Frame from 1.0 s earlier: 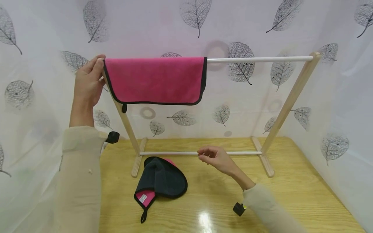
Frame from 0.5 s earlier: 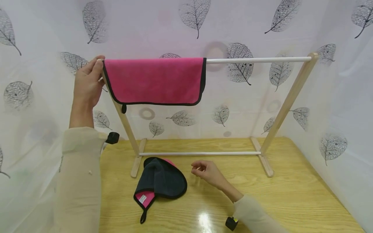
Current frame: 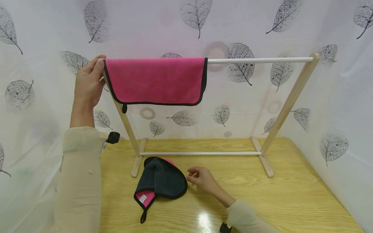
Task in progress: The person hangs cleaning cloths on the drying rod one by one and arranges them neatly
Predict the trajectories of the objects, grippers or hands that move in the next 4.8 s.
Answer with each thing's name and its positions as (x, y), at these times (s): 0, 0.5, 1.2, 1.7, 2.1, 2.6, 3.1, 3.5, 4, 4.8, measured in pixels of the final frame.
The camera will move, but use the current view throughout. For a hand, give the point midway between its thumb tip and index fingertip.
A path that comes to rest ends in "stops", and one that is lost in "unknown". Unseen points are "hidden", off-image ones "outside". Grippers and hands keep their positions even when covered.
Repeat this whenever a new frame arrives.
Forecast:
dark gray cleaning cloth with pink underside: (161, 179) (161, 179) (162, 180) (167, 180) (173, 179) (181, 180) (191, 179) (205, 176) (224, 166) (245, 145)
right hand: (186, 176) (183, 180) (183, 184) (191, 180) (195, 175) (200, 164) (206, 151) (213, 143) (226, 130) (246, 109)

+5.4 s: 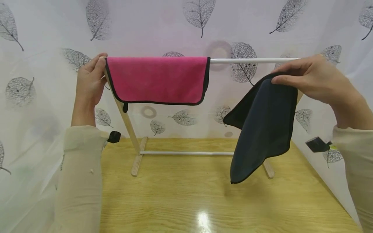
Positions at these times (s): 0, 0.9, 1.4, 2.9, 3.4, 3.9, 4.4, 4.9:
dark gray cleaning cloth with pink underside: (265, 121) (276, 85) (276, 87) (267, 90) stops
left hand: (104, 55) (104, 55) (104, 55) (97, 47) (133, 42) (175, 64) (202, 79) (224, 88)
right hand: (272, 80) (292, 28) (285, 35) (282, 49) stops

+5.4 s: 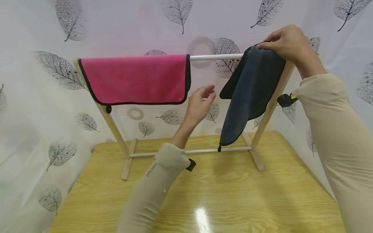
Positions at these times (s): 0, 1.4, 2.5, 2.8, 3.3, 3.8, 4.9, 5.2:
dark gray cleaning cloth with pink underside: (252, 87) (251, 90) (231, 85) (231, 83) (228, 78) (228, 79) (232, 82) (232, 85)
left hand: (215, 89) (219, 94) (196, 53) (195, 34) (193, 24) (190, 41) (193, 60) (195, 59)
right hand: (262, 45) (262, 45) (262, 45) (264, 45) (265, 45) (265, 45) (270, 43) (272, 41)

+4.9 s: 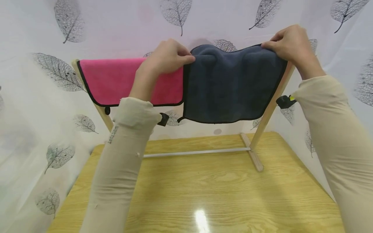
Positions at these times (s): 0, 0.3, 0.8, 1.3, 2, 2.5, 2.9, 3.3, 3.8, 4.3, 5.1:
left hand: (192, 62) (194, 61) (194, 61) (194, 61) (194, 61) (194, 60) (194, 59) (192, 49) (191, 44) (193, 55) (189, 47)
right hand: (268, 45) (271, 43) (271, 41) (275, 56) (277, 47) (278, 55) (279, 49) (281, 50) stops

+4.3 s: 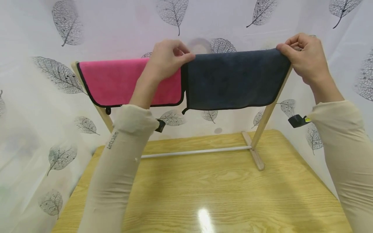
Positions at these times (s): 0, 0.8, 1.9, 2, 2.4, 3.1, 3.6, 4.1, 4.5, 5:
left hand: (191, 54) (186, 47) (190, 53) (190, 53) (189, 52) (191, 59) stops

